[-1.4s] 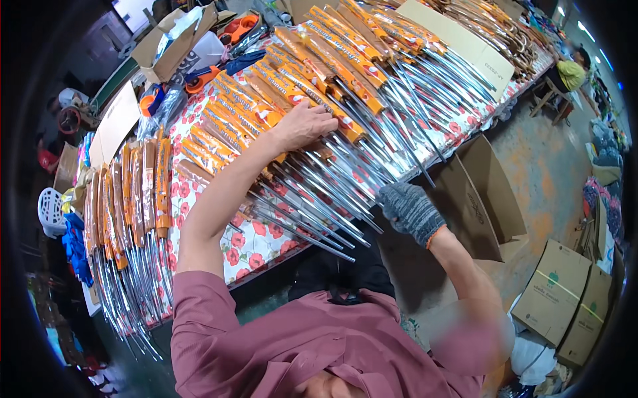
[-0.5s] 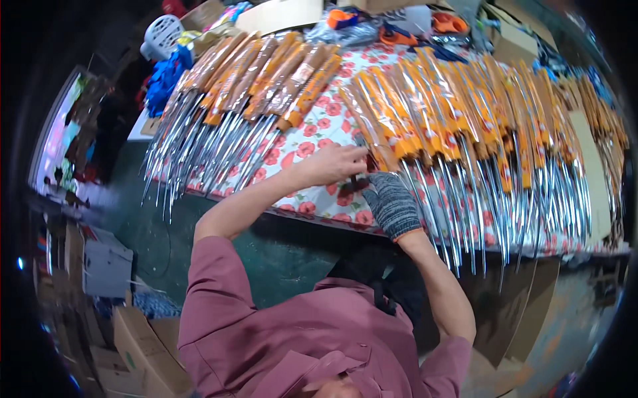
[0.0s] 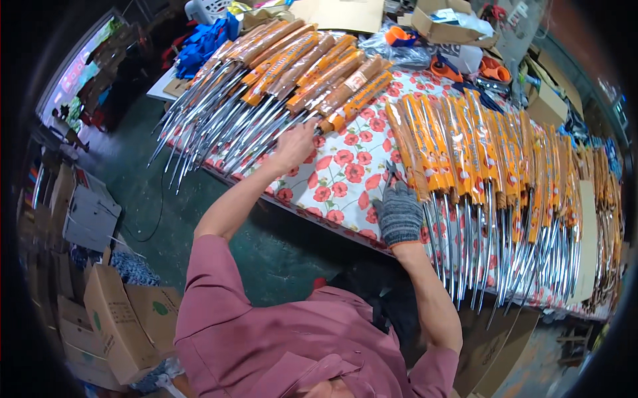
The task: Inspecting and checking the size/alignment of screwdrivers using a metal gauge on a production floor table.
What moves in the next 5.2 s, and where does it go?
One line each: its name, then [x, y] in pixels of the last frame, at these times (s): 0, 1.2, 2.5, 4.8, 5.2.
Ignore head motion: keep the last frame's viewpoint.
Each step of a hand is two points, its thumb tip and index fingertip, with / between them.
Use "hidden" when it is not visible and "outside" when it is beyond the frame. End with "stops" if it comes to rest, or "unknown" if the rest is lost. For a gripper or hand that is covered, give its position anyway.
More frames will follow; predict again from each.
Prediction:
metal pliers: [392, 179] [377, 193] [356, 221] [372, 329] [364, 338]
left hand: [312, 141]/[312, 124] [221, 63]/[221, 54] [321, 305]/[322, 301] [306, 294]/[300, 289] [355, 316]/[351, 315]
right hand: [374, 204]/[389, 191] [380, 221]/[387, 213] [368, 237]/[372, 229] [350, 335]/[354, 332] [349, 340]/[356, 335]

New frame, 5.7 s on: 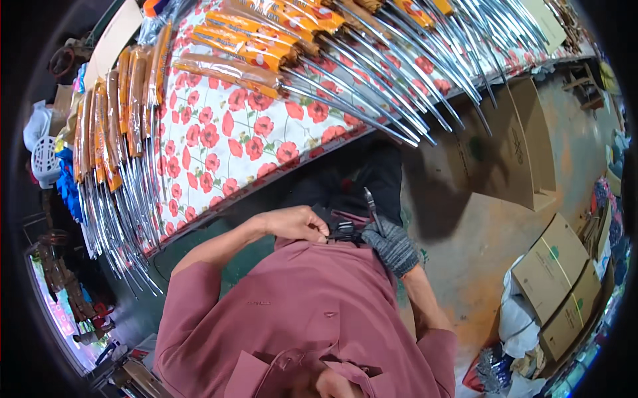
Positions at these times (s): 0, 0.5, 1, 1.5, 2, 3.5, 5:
metal pliers: [373, 209] [395, 194] [393, 134] [421, 183] [400, 182] [396, 183] [396, 166]
orange sleeved umbrella: [284, 89] [289, 89] [274, 94] [284, 108] [293, 115] [295, 124] [272, 129]
orange sleeved umbrella: [289, 70] [289, 70] [289, 70] [289, 70] [289, 70] [289, 70] [294, 101]
left hand: [324, 244]/[326, 240] [366, 134]/[375, 121] [342, 126]/[354, 118] [366, 139]/[370, 132] [379, 158]/[384, 148] [380, 165]/[385, 155] [369, 135]/[368, 127]
right hand: [365, 235]/[369, 233] [376, 214]/[378, 201] [384, 115]/[388, 107] [411, 175]/[415, 165] [384, 184]/[402, 163] [378, 177]/[391, 167] [383, 164]/[401, 147]

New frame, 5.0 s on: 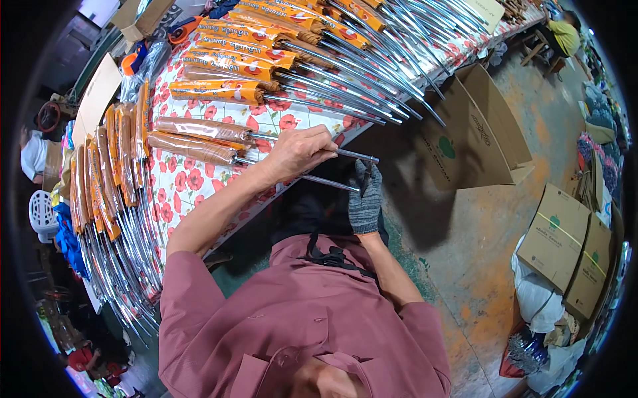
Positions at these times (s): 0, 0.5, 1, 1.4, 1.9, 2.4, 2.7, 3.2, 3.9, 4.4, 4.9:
metal pliers: [366, 179] [362, 176] [362, 175] [361, 179] [383, 178] [370, 173] [367, 174] [366, 172] [369, 172] [366, 183] [392, 188]
orange sleeved umbrella: [273, 99] [273, 99] [273, 99] [273, 99] [273, 104] [268, 123] [268, 123] [269, 124] [269, 127] [270, 135] [262, 143]
left hand: [331, 155]/[328, 148] [332, 157]/[329, 149] [333, 157]/[327, 149] [330, 161]/[325, 153] [334, 123]/[335, 113] [331, 143]/[333, 135] [330, 147]/[331, 139] [331, 147]/[329, 141] [331, 148]/[329, 143] [331, 158]/[328, 151] [340, 117]/[342, 110]
right hand: [353, 180]/[367, 161] [348, 177]/[357, 158] [346, 177]/[356, 160] [345, 182]/[356, 168] [369, 181]/[383, 165] [357, 176]/[371, 160] [351, 173]/[368, 157] [350, 170]/[369, 156] [353, 169]/[364, 156] [351, 178]/[360, 171] [373, 185]/[385, 172]

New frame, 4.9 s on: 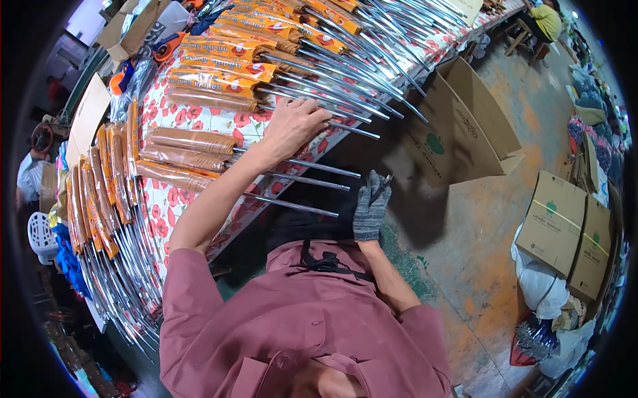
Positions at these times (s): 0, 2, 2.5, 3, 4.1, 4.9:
metal pliers: [381, 189] [360, 176] [359, 178] [371, 203] [360, 169] [359, 172]
orange sleeved umbrella: [269, 108] [256, 135] [255, 135] [249, 148] stops
orange sleeved umbrella: [269, 91] [269, 91] [269, 91] [269, 91] [266, 122] [264, 124]
left hand: [322, 123]/[324, 116] [313, 153]/[309, 149] [313, 153]/[307, 150] [307, 159]/[305, 150] [314, 142]/[310, 136] [314, 145]/[309, 141]
right hand: [361, 187]/[372, 174] [345, 178]/[354, 161] [345, 175]/[349, 168] [355, 196]/[363, 183] [346, 174]/[358, 153] [346, 169]/[353, 159]

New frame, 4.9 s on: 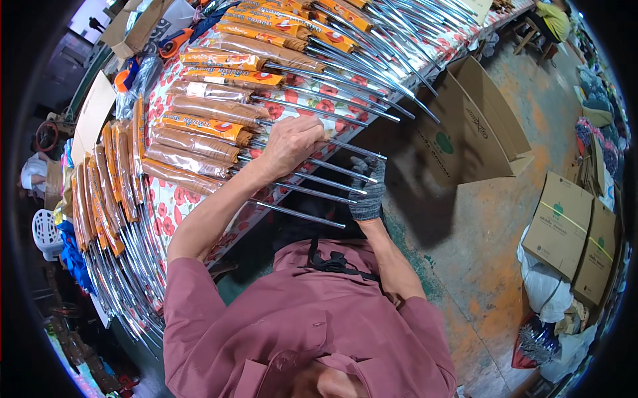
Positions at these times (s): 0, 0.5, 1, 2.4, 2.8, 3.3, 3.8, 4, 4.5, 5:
metal pliers: [369, 171] [367, 181] [374, 172] [371, 163] [372, 164] [370, 165] [371, 164] [371, 164] [367, 176] [385, 162]
orange sleeved umbrella: [273, 123] [274, 131] [266, 135] stops
orange sleeved umbrella: [264, 99] [264, 99] [265, 107] [275, 111] [275, 113] [274, 113] [273, 114] [274, 114] [275, 122] [274, 122]
left hand: [323, 144]/[318, 140] [320, 151]/[316, 145] [317, 126]/[316, 120] [337, 139]/[339, 127] [337, 141]/[343, 133] [336, 141]/[340, 135] [334, 141]/[338, 135] [335, 141]/[338, 135] [333, 152]/[337, 144] [351, 120]/[349, 110]
right hand: [356, 169]/[363, 158] [355, 181]/[358, 172] [362, 172]/[373, 160] [355, 161]/[367, 147] [354, 163]/[364, 148] [351, 162]/[365, 147] [352, 161]/[367, 147] [352, 164]/[362, 151] [356, 176]/[362, 167] [372, 159]/[380, 149]

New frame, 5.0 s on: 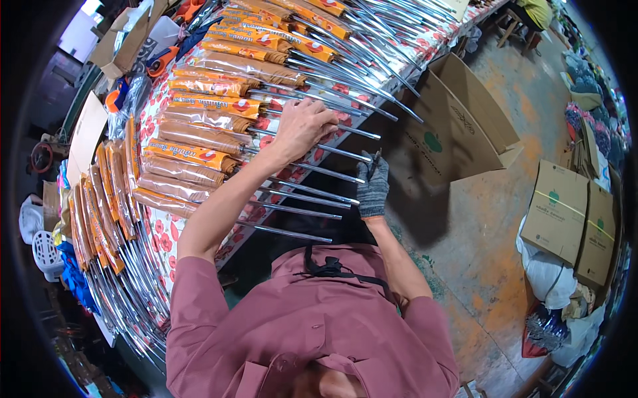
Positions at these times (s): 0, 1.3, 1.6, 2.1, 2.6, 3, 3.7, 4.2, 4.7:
metal pliers: [373, 166] [362, 162] [362, 162] [363, 166] [367, 166] [370, 166] [365, 156] stops
orange sleeved umbrella: [272, 112] [270, 117] [270, 117] [270, 119] [264, 136] [267, 122] stops
orange sleeved umbrella: [261, 93] [261, 93] [261, 93] [261, 93] [261, 93] [258, 101] [275, 102] stops
left hand: [335, 127]/[333, 118] [334, 138]/[333, 134] [333, 138]/[332, 134] [333, 141]/[333, 135] [316, 150]/[321, 142] [312, 121]/[315, 112] [330, 128]/[327, 121] stops
right hand: [360, 164]/[367, 154] [358, 157]/[364, 143] [358, 157]/[361, 145] [348, 159]/[354, 158] [363, 178]/[372, 169] [354, 168]/[366, 157] [350, 154]/[362, 140] [348, 154]/[358, 143] [349, 149]/[350, 145]

